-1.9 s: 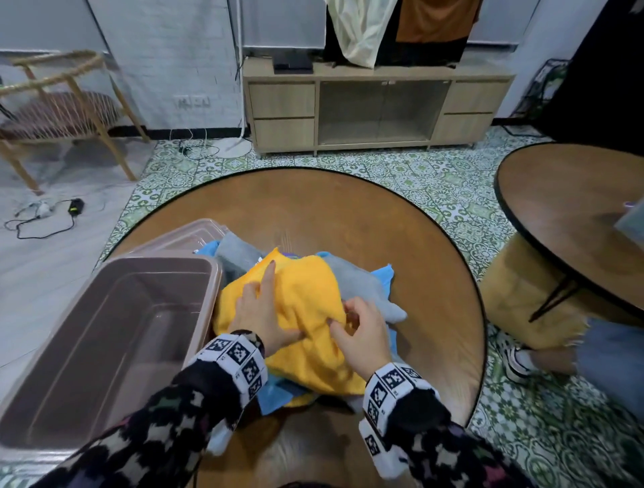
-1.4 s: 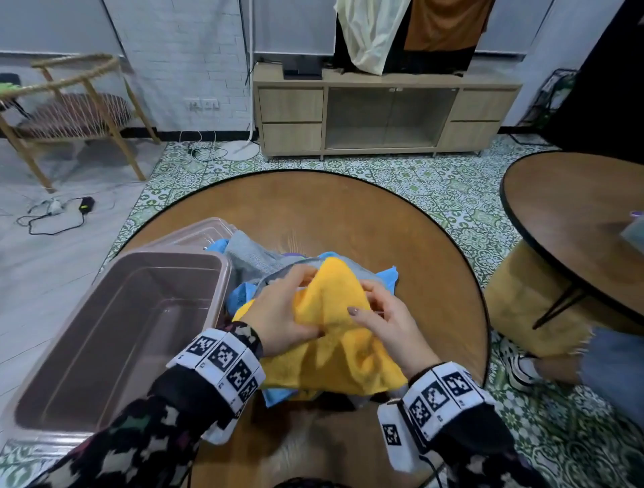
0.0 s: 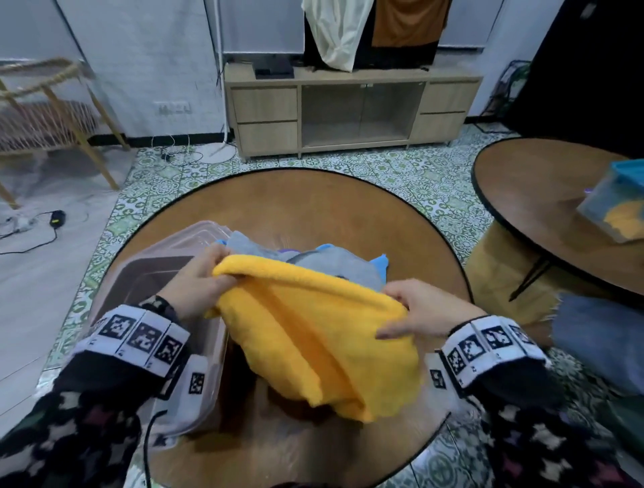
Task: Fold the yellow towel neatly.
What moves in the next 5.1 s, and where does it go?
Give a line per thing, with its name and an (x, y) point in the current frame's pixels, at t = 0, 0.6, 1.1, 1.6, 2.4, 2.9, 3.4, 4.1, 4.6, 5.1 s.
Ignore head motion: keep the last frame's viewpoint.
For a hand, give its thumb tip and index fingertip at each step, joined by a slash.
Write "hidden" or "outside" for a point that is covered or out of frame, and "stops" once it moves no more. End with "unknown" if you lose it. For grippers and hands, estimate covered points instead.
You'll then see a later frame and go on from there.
yellow towel: (314, 334) (356, 216) (338, 319) (323, 308) (325, 314) (321, 320) (327, 309) (306, 294) (302, 306) (318, 305)
left hand: (246, 281)/(242, 268) (288, 222)/(288, 191) (261, 352)/(262, 313) (276, 344)/(264, 305) (261, 340)/(246, 351) (258, 334)/(248, 347) (269, 339)/(276, 294) (214, 290)/(226, 251) (222, 328)/(230, 278) (265, 307)/(267, 282)
right hand: (371, 332)/(382, 321) (444, 244)/(448, 242) (442, 322)/(436, 325) (379, 273)/(388, 256) (387, 271)/(389, 277) (381, 288)/(384, 297) (391, 270)/(386, 268) (396, 256)/(411, 269) (386, 323)/(395, 288) (404, 314)/(391, 303)

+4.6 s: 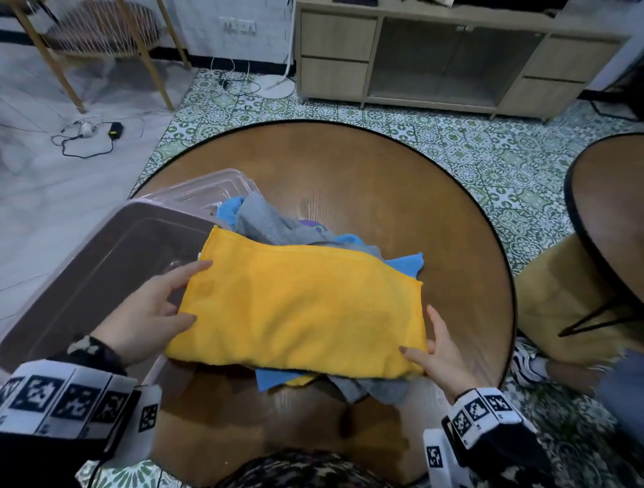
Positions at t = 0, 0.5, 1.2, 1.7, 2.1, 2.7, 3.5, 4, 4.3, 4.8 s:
yellow towel: (302, 307) (318, 315) (343, 318) (325, 312) (309, 317) (315, 309) (322, 291) (322, 288) (333, 283) (335, 290)
left hand: (200, 316)/(219, 262) (244, 315)/(257, 282) (291, 350)/(269, 259) (247, 262)/(238, 278) (208, 253)/(208, 250) (200, 253)/(206, 259) (197, 233)/(189, 235) (194, 226)/(183, 226) (213, 237)/(233, 222) (207, 261)/(229, 232)
right hand: (398, 347)/(423, 306) (424, 343)/(411, 327) (412, 333)/(406, 336) (422, 332)/(414, 332) (410, 302)/(426, 298) (436, 253)/(438, 268) (456, 242)/(462, 258) (451, 248)/(455, 256) (461, 244)/(458, 252) (420, 275)/(443, 256)

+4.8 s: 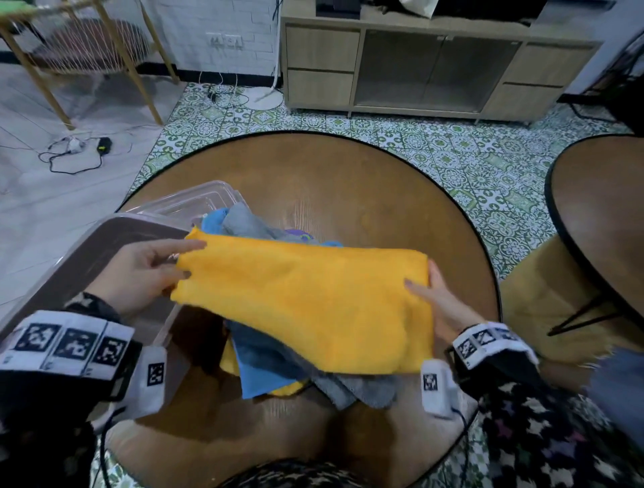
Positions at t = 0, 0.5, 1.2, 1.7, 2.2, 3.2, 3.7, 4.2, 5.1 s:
yellow towel: (317, 300) (277, 286) (340, 306) (332, 309) (304, 303) (346, 310) (274, 337) (228, 411) (222, 367)
left hand: (185, 275)/(207, 246) (192, 230)/(210, 188) (300, 299)/(294, 248) (292, 319)/(295, 263) (269, 311)/(270, 276) (333, 313)/(312, 275) (247, 350)/(276, 317) (203, 427)/(226, 399) (237, 404)/(254, 353)
right hand: (401, 281)/(425, 262) (381, 294)/(373, 257) (382, 287)/(375, 282) (376, 289)/(370, 295) (382, 294)/(385, 279) (357, 290)/(353, 296) (338, 339)/(332, 343) (269, 366)/(278, 338) (280, 346)/(285, 322)

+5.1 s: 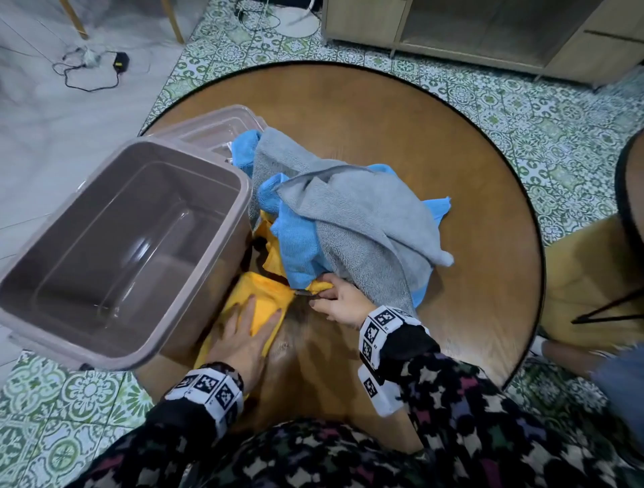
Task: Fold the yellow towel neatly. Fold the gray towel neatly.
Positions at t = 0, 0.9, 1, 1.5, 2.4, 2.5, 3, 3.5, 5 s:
yellow towel: (250, 317) (244, 341) stops
gray towel: (364, 229) (376, 242) (387, 280) (391, 355) (411, 445) (360, 434) (345, 481) outside outside
left hand: (260, 352)/(280, 305) (304, 297)/(311, 230) (296, 329)/(325, 284) (320, 375)/(338, 369) (261, 364)/(279, 349) (261, 412)/(266, 407) (237, 392)/(250, 409) (385, 398)/(388, 359) (426, 432)/(435, 302)
right hand: (308, 302)/(313, 278) (348, 301)/(345, 302) (336, 344)/(337, 347) (314, 387)/(329, 375) (466, 377)/(479, 376) (412, 419)/(422, 409) (442, 442)/(425, 438) (387, 452)/(379, 393) (415, 365)/(453, 362)

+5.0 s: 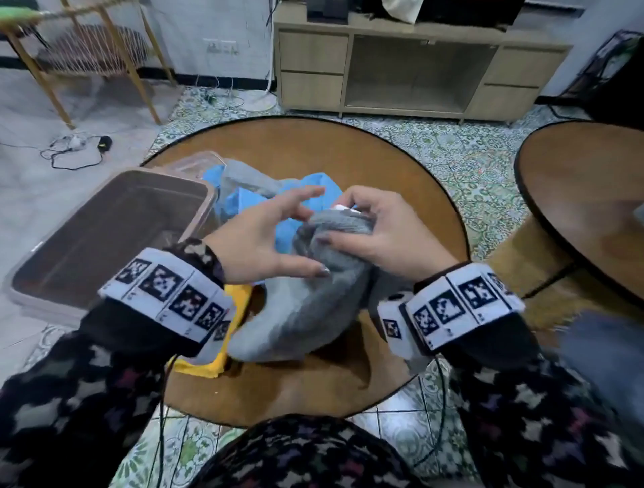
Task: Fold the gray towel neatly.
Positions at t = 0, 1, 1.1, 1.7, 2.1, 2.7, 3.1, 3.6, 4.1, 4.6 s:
gray towel: (312, 292) (315, 308) (323, 337) (318, 352) (330, 348) (321, 344) (313, 342) (331, 339) (324, 312) (326, 308)
left hand: (322, 263)/(330, 204) (246, 342)/(257, 343) (255, 367)/(255, 380) (262, 330)/(254, 340) (275, 328)/(275, 327) (265, 359)/(263, 314) (256, 322)/(260, 328) (264, 313)/(265, 311) (220, 294)/(225, 274) (241, 277)/(243, 284)
right hand: (319, 239)/(335, 223) (409, 354)/(404, 339) (410, 380)/(404, 365) (391, 304)/(382, 282) (391, 294)/(388, 287) (368, 274)/(370, 274) (374, 280)/(375, 279) (392, 285)/(396, 285) (406, 271)/(406, 259) (405, 269)/(411, 266)

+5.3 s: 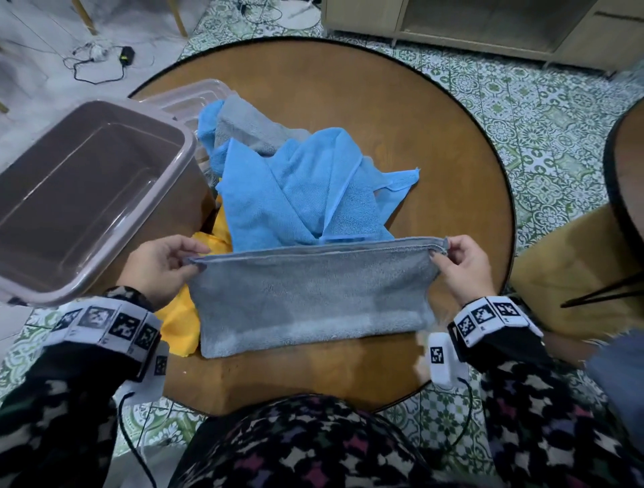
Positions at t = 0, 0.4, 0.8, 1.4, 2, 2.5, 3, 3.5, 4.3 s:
gray towel: (316, 297) (317, 316) (313, 308) (309, 323) (329, 319) (326, 332) (312, 329) (311, 329) (314, 310)
left hand: (200, 267)/(209, 255) (199, 312)/(209, 311) (206, 281)/(202, 275) (311, 263)/(308, 266) (271, 312)/(271, 289) (267, 295)/(274, 256) (271, 337)/(249, 330) (274, 352)/(259, 326) (276, 296)/(259, 319)
right hand: (430, 253)/(437, 249) (434, 303)/(434, 301) (438, 274)/(443, 268) (303, 277)/(320, 267) (375, 292)/(377, 277) (392, 290)/(388, 271) (344, 339)/(369, 313) (348, 352)/(364, 346) (356, 307)/(371, 327)

